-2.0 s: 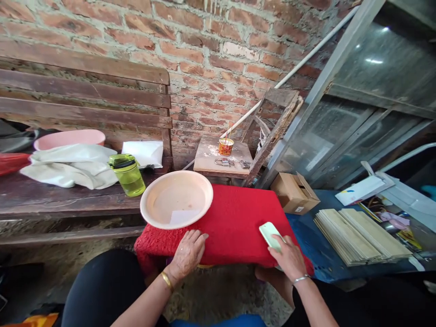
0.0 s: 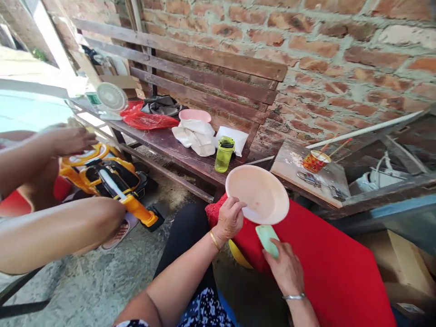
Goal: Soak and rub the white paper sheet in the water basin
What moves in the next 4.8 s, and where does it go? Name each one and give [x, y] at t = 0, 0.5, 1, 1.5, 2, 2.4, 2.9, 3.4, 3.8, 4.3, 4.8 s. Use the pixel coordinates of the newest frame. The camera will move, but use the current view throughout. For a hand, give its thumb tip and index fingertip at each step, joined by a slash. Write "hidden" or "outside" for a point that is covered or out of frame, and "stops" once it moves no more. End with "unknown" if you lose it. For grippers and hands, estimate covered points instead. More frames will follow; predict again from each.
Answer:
light green scrub brush: [268, 241] [280, 242] [346, 298] outside [287, 303] outside outside outside [280, 245] [287, 245] outside
left hand: [241, 209]/[250, 207] [239, 208]/[249, 206] [243, 211]/[251, 209] [245, 212]/[254, 212] [248, 216]/[258, 218] [248, 216]/[258, 218] [249, 216]/[258, 220] [247, 216]/[255, 219] [244, 214]/[253, 219] [244, 215]/[253, 220] [246, 220]/[256, 224]
right hand: [271, 252]/[273, 243] [274, 244]/[282, 248] [316, 288]/[323, 288] outside outside/[289, 305] outside outside outside [281, 257]/[282, 245] [285, 253]/[288, 247] outside

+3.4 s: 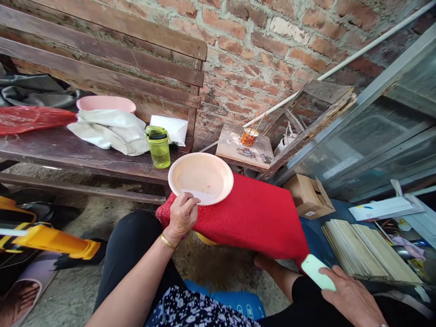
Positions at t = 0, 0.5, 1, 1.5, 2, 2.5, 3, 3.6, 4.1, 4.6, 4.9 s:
light green scrub brush: [318, 272] [231, 214] [236, 211] [316, 242] [244, 205] [297, 226] [314, 236] [243, 198] [243, 181] [257, 188] [266, 193]
left hand: [192, 203]/[200, 203] [189, 202]/[198, 203] [188, 203]/[197, 204] [191, 206]/[200, 207] [222, 226]/[228, 219] [217, 216]/[221, 212] [217, 216]/[221, 212] [216, 216]/[221, 212] [212, 217]/[219, 213] stops
right hand: [327, 285]/[317, 270] [232, 222]/[232, 212] [235, 218]/[237, 212] [309, 238]/[314, 240] [244, 212]/[244, 206] [293, 227]/[296, 226] [312, 234]/[315, 238] [248, 208]/[247, 202] [243, 189]/[243, 185] unknown

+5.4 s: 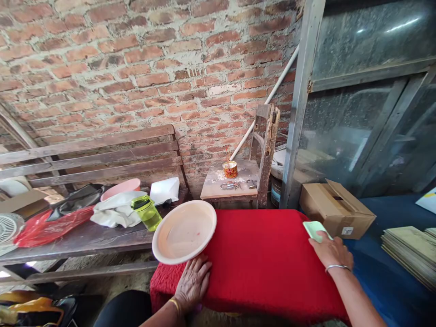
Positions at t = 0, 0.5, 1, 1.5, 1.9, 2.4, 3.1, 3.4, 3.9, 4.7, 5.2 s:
light green scrub brush: [317, 232] [274, 243] [293, 257] [316, 274] [340, 291] [372, 311] [313, 279] [322, 280] [338, 282] [286, 260] [306, 268]
right hand: [312, 235]/[317, 232] [277, 255]/[277, 247] unknown

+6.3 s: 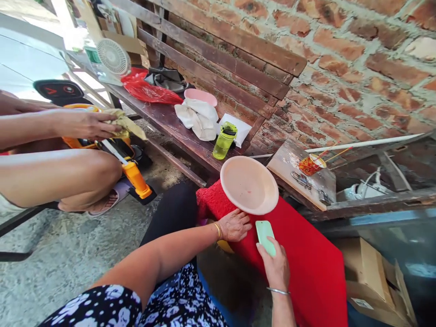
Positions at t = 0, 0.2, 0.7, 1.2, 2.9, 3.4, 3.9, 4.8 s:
light green scrub brush: [266, 237] [297, 262] [261, 236] [267, 232] hidden [264, 226] [268, 223] [273, 218]
left hand: [247, 231]/[247, 227] [248, 232]/[248, 228] [244, 232]/[245, 230] [244, 243]/[243, 241] [245, 248]/[245, 245] [249, 240]/[249, 237] [250, 236]/[250, 228] [249, 233]/[249, 228]
right hand: [262, 241]/[269, 238] [287, 259]/[297, 262] [254, 240]/[263, 238] [262, 228]/[269, 232] unknown

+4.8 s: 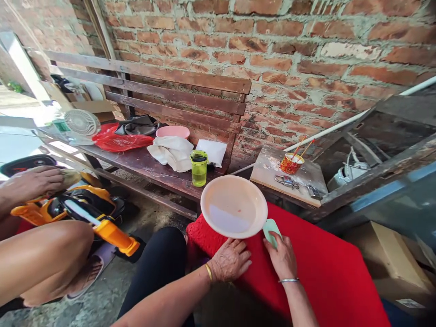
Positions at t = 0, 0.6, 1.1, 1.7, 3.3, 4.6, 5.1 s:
light green scrub brush: [272, 233] [274, 257] [297, 245] [310, 237] [398, 291] [371, 270] [389, 304]
left hand: [251, 262]/[249, 255] [247, 258]/[250, 254] [248, 259]/[250, 254] [248, 260]/[250, 254] [244, 256]/[251, 254] stops
right hand: [268, 238]/[270, 232] [276, 269]/[274, 259] [292, 252]/[294, 246] [300, 238]/[305, 235] [386, 280]/[392, 286] [376, 269]/[368, 266] [392, 298]/[383, 296]

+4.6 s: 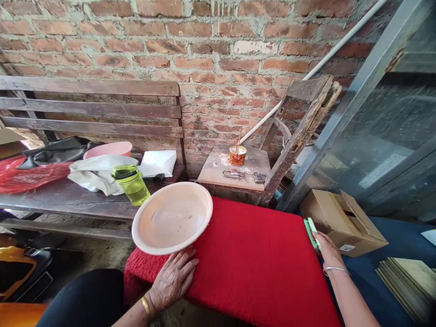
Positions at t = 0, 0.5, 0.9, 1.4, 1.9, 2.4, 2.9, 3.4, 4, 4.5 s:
light green scrub brush: [312, 233] [328, 258] [284, 247] [235, 234] [324, 261] [258, 256] [345, 295] [287, 262] [235, 233] [336, 274]
right hand: [313, 231]/[311, 230] [328, 252]/[325, 252] unknown

